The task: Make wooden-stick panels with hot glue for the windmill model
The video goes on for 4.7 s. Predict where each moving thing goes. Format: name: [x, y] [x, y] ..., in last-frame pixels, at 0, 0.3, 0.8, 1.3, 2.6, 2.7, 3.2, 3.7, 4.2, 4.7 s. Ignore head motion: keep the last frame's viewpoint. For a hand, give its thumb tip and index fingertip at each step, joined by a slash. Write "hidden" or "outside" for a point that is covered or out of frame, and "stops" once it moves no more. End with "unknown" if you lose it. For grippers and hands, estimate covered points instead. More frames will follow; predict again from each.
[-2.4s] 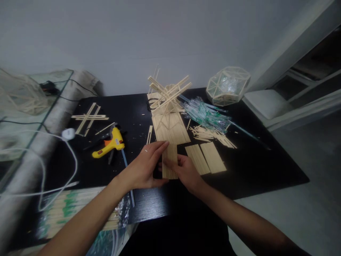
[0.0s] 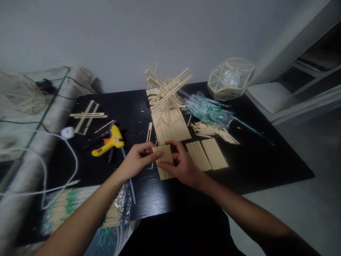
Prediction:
flat wooden-stick panel: [165, 162] [164, 163] [164, 164] [165, 163] [163, 163] [163, 162] [164, 163] [164, 159] [164, 157] [162, 155]
left hand: [163, 152]/[157, 158] [165, 158]/[160, 161] [164, 159]/[160, 161] [164, 159]/[164, 161] [163, 158]/[161, 162] [163, 158]/[162, 161] [164, 160]/[163, 161] [163, 157]/[164, 155] [163, 155]/[164, 155] [161, 151]/[159, 155]
right hand: [158, 164]/[164, 144] [158, 166]/[163, 145] [158, 167]/[163, 144] [158, 166]/[163, 144] [159, 174]/[164, 160] [161, 168]/[167, 150] [159, 166]/[163, 152] [159, 164]/[161, 158] [159, 164]/[161, 158] [160, 159]/[164, 164]

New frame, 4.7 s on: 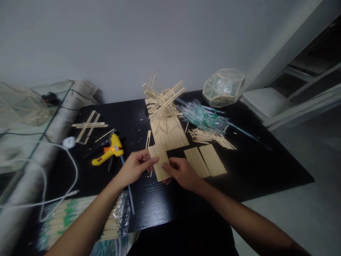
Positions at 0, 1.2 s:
left hand: [159, 158]/[158, 163] [160, 159]/[159, 153]
right hand: [158, 167]/[163, 171] [188, 163]/[187, 166]

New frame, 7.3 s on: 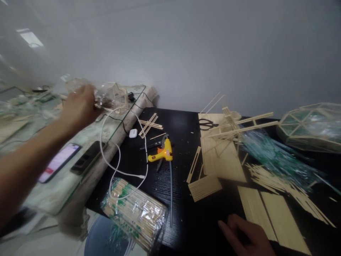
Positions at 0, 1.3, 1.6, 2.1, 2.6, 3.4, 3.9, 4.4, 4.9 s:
bundle of wrapped chopsticks: hidden [177, 159] [222, 192] [229, 197] [236, 199] [239, 213] [248, 219] [252, 225] [250, 233]
clear plastic outer bag: hidden [179, 165] [223, 197] [231, 204] [237, 200] [241, 213] [250, 218] [256, 221] [259, 225]

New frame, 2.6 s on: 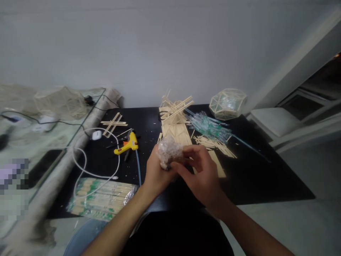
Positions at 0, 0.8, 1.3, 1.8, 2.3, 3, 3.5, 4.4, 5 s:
bundle of wrapped chopsticks: [170, 154] [170, 159] [174, 160] [177, 163] [175, 167] [172, 165] [167, 165] [153, 156] [92, 109]
clear plastic outer bag: [171, 154] [171, 158] [175, 159] [178, 160] [179, 161] [179, 159] [177, 158] [169, 157] [193, 173]
left hand: [181, 161]/[171, 147] [186, 167]/[172, 150] [188, 170]/[176, 151] [187, 173]/[172, 155] [187, 171]/[172, 159] [184, 169]/[169, 159] [179, 166]/[170, 158] [163, 151]/[152, 143] [163, 139]/[162, 131]
right hand: [175, 160]/[183, 152] [183, 147]/[186, 147] [182, 142]/[182, 151] [189, 140]/[189, 150] [181, 144]/[182, 144] [184, 142]/[185, 142] [181, 145]/[181, 146] [160, 183]/[161, 157] [187, 175]/[181, 173]

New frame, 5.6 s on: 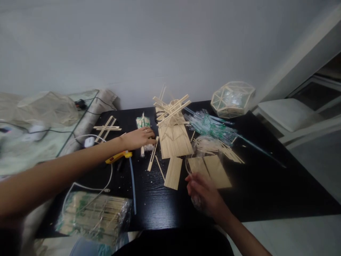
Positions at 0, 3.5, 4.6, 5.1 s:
bunch of empty green and clear wrappers: [213, 127] [205, 118] [227, 114] [248, 114]
right hand: [189, 180]/[186, 182] [213, 128]/[211, 122] [220, 117]/[216, 118] [240, 128]/[248, 125]

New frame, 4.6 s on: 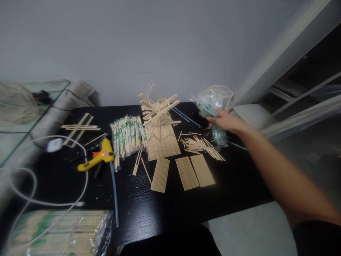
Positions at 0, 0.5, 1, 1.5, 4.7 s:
bunch of empty green and clear wrappers: [212, 116] [230, 116] [238, 138] [186, 201] hidden
right hand: [206, 119]/[202, 119] [222, 129]/[229, 126] [237, 145]/[240, 148] [166, 223]/[176, 218] [141, 252]/[162, 236]

